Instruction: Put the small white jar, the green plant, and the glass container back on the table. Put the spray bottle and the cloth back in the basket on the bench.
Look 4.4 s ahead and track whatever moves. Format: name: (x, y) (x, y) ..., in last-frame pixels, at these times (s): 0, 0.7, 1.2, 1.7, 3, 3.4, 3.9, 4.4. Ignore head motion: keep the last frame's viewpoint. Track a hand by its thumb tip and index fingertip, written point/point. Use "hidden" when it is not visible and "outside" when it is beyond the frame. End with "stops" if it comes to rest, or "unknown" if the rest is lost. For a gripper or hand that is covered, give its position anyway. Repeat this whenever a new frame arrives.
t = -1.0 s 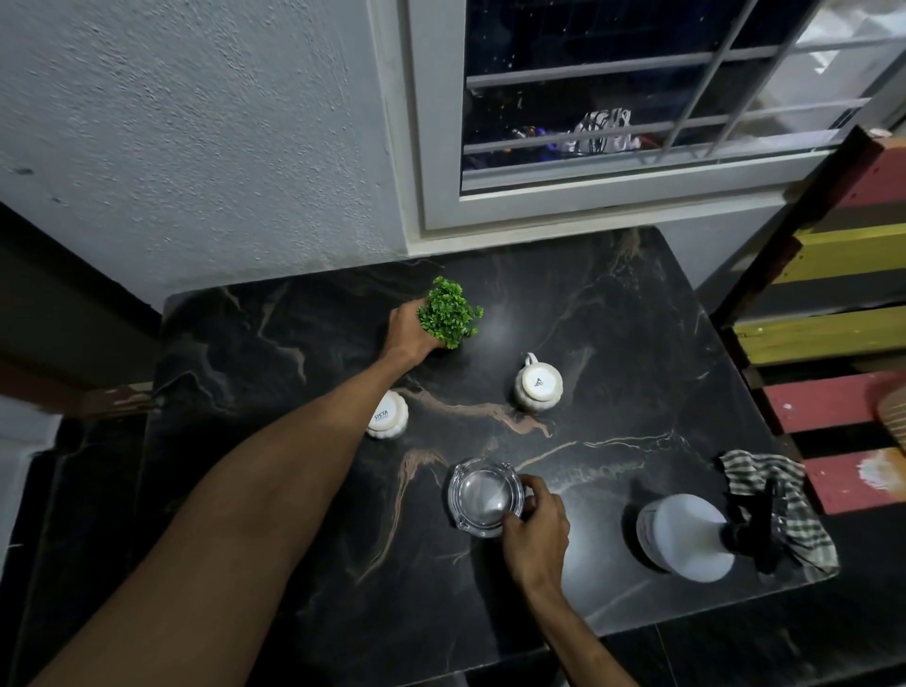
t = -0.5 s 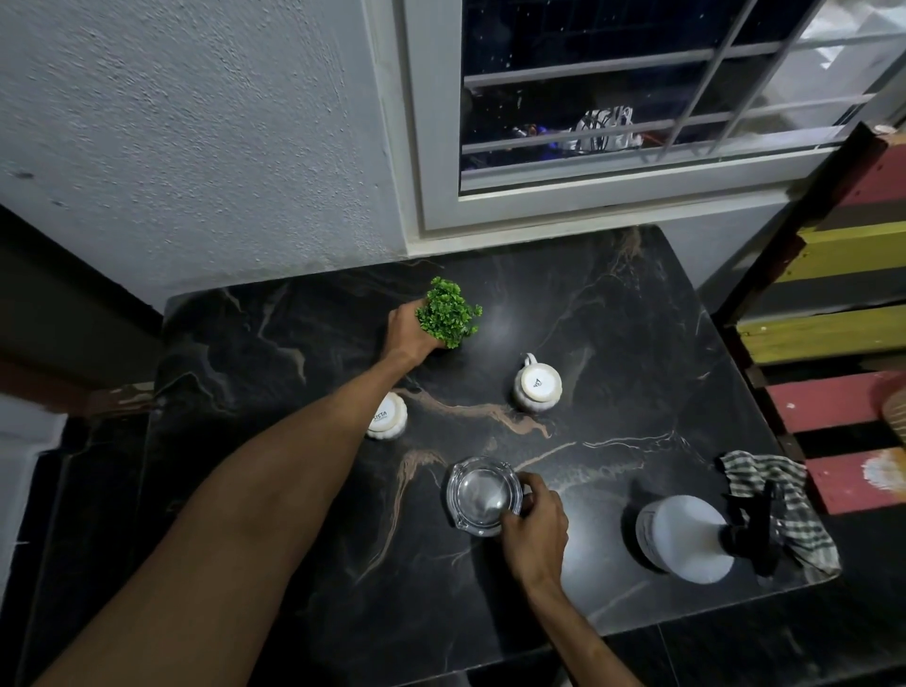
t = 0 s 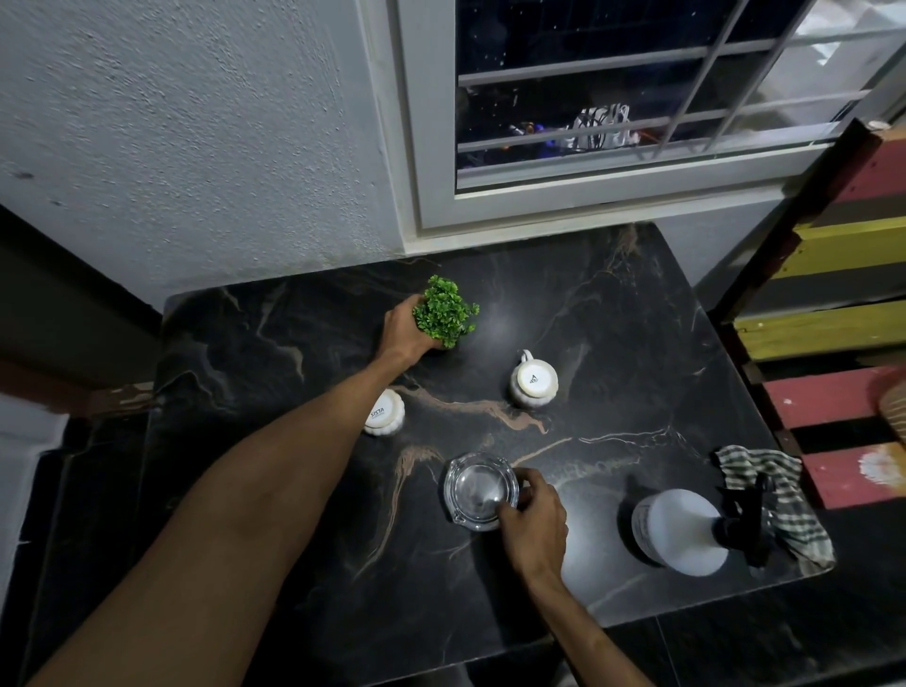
white spray bottle with black nozzle: (698, 530) (698, 530) (698, 530) (698, 530) outside outside outside outside
checkered cloth: (790, 504) (790, 504) (790, 504) (790, 504) outside outside outside outside
left hand: (451, 348)/(428, 310) (431, 373)/(387, 290) (532, 410)/(497, 315) (710, 549)/(680, 440) outside outside outside outside
right hand: (498, 498)/(509, 470) (507, 502)/(525, 469) (604, 503)/(619, 446) (827, 473)/(814, 422) outside outside outside outside

